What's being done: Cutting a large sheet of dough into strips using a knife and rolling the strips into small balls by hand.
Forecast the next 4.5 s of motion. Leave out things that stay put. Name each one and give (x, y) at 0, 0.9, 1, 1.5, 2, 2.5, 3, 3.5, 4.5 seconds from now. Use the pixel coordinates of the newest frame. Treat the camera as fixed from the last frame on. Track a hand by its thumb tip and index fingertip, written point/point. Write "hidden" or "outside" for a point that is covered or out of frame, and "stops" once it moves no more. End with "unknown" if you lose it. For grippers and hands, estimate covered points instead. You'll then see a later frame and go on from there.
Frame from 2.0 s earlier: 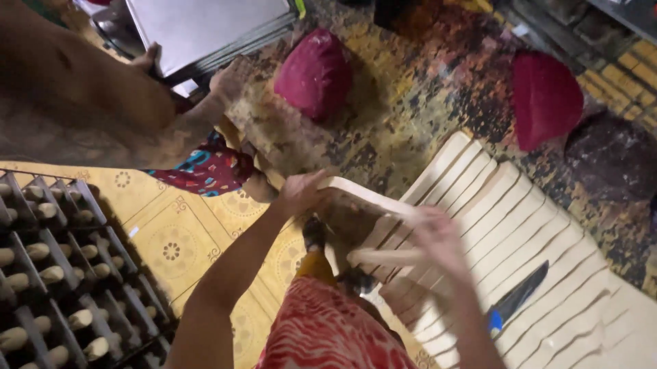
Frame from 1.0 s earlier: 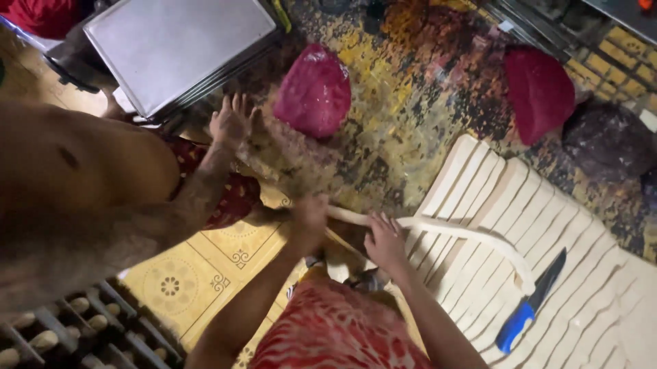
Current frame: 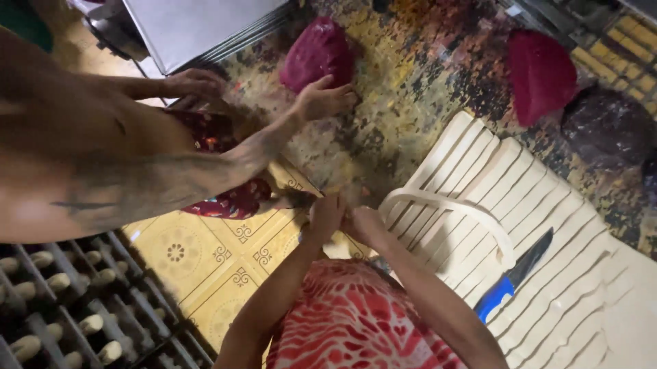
long dough strip: (443, 202) (448, 199) (448, 200) (454, 201) (455, 201) (459, 204) (458, 208) stops
left hand: (344, 191)/(337, 206) (350, 182)/(343, 201) (351, 177)/(345, 194) (348, 198)/(345, 192) (351, 170)/(344, 177) (358, 195)/(351, 208) (349, 164)/(336, 144) (362, 190)/(355, 203) (354, 180)/(351, 190)
right hand: (340, 224)/(347, 217) (346, 213)/(354, 211) (345, 214)/(355, 213) (344, 216)/(351, 195) (353, 221)/(347, 215) (352, 220)/(354, 203) (363, 209)/(363, 197) (361, 214)/(367, 208) (355, 221)/(362, 218)

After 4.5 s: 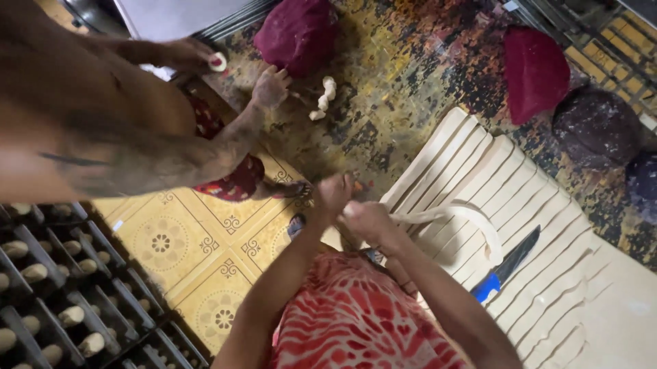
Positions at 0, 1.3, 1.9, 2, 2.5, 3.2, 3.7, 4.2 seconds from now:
long dough strip: (447, 210) (446, 217) (443, 220) (443, 222) (436, 219) (440, 233) (428, 243) (419, 238)
left hand: (343, 175)/(340, 186) (362, 192)/(354, 203) (370, 196)/(364, 174) (366, 207)/(362, 201) (345, 148)/(336, 151) (356, 170)/(348, 182) (361, 198)/(356, 205) (351, 173)/(340, 141)
right hand: (344, 217)/(350, 215) (366, 214)/(364, 197) (368, 195)/(365, 187) (370, 215)/(365, 200) (343, 216)/(348, 210) (352, 214)/(356, 212) (358, 221)/(365, 203) (355, 207)/(352, 199)

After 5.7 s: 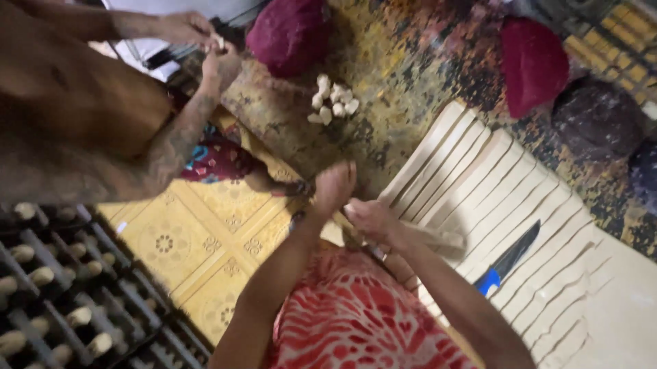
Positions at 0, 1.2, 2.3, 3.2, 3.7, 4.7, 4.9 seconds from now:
long dough strip: (416, 234) (412, 225) (401, 223) (398, 219) hidden hidden hidden
left hand: (351, 167)/(342, 178) (366, 195)/(367, 194) (366, 185)/(357, 200) (365, 181)/(356, 193) (355, 175)/(351, 149) (357, 198)/(355, 199) (359, 184)/(352, 196)
right hand: (355, 213)/(359, 212) (371, 203)/(364, 183) (357, 212)/(363, 198) (363, 210)/(366, 206) (365, 168)/(366, 173) (365, 216)/(358, 192) (367, 211)/(364, 202)

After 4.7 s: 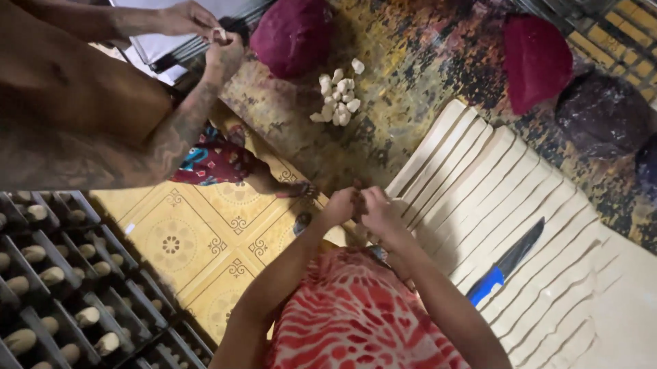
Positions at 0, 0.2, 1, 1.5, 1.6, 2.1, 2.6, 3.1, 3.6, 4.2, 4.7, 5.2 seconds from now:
left hand: (359, 199)/(357, 201) (361, 185)/(353, 197) (363, 186)/(357, 201) (359, 170)/(349, 153) (365, 194)/(365, 197) (348, 169)/(342, 181) (361, 194)/(360, 207) (346, 146)/(337, 140) (363, 192)/(355, 207) (344, 168)/(337, 147) (364, 196)/(355, 210) (359, 152)/(350, 150)
right hand: (367, 216)/(359, 193) (369, 211)/(365, 203) (362, 207)/(360, 202) (357, 190)/(369, 178) (361, 206)/(363, 199) (341, 222)/(343, 218) (358, 220)/(358, 203) (335, 215)/(349, 209) (355, 218)/(361, 205) (352, 195)/(362, 182) (360, 229)/(364, 213) (342, 251)/(330, 244)

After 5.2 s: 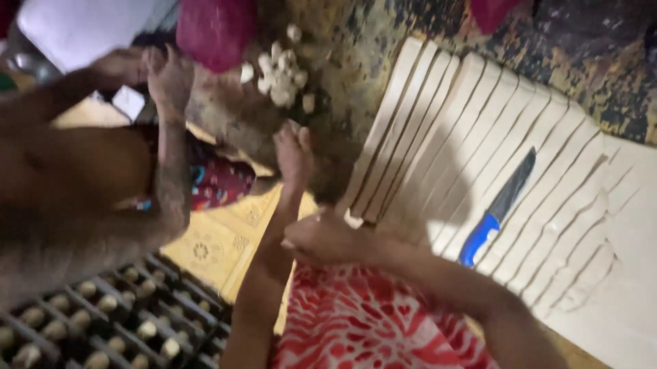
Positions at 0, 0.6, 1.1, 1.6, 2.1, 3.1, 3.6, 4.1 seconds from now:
long dough strip: (382, 125) (369, 112) (311, 140) (341, 201) (376, 186) (397, 176) stops
left hand: (304, 130)/(295, 131) (413, 53)/(407, 44) (274, 167)/(266, 159) (286, 194)/(279, 184) (298, 177)/(296, 200) (311, 181)/(311, 198) (295, 166)/(279, 151) (311, 177)/(311, 193)
right hand: (303, 240)/(290, 236) (337, 175)/(345, 171) (350, 152)/(367, 142) (372, 186)/(366, 179) (303, 202)/(309, 189) (317, 211)/(319, 193) (321, 203)/(317, 177) (319, 206)/(325, 199)

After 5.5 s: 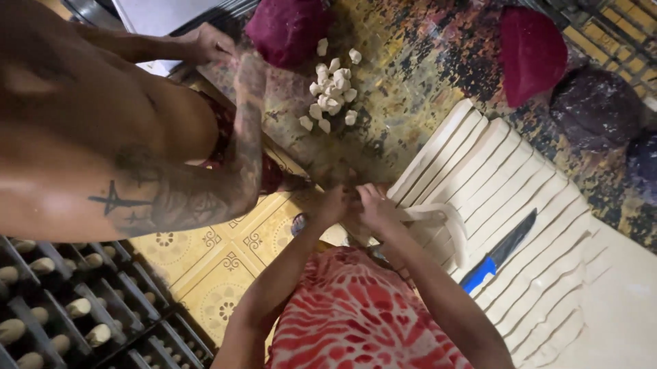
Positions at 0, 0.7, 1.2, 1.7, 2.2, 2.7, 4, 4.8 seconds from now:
long dough strip: (436, 211) (436, 212) (434, 214) (436, 219) (433, 222) (429, 219) (425, 233) (427, 230)
left hand: (352, 196)/(351, 196) (351, 179)/(348, 165) (343, 169)/(337, 183) (353, 186)/(348, 200) (344, 173)/(339, 151) (349, 173)/(342, 191) (359, 190)/(351, 200) (370, 190)/(362, 203)
right hand: (361, 213)/(353, 193) (348, 193)/(357, 172) (341, 219)/(348, 213) (357, 214)/(356, 190) (343, 197)/(350, 187) (354, 212)/(356, 211) (365, 219)/(362, 197) (374, 215)/(372, 196)

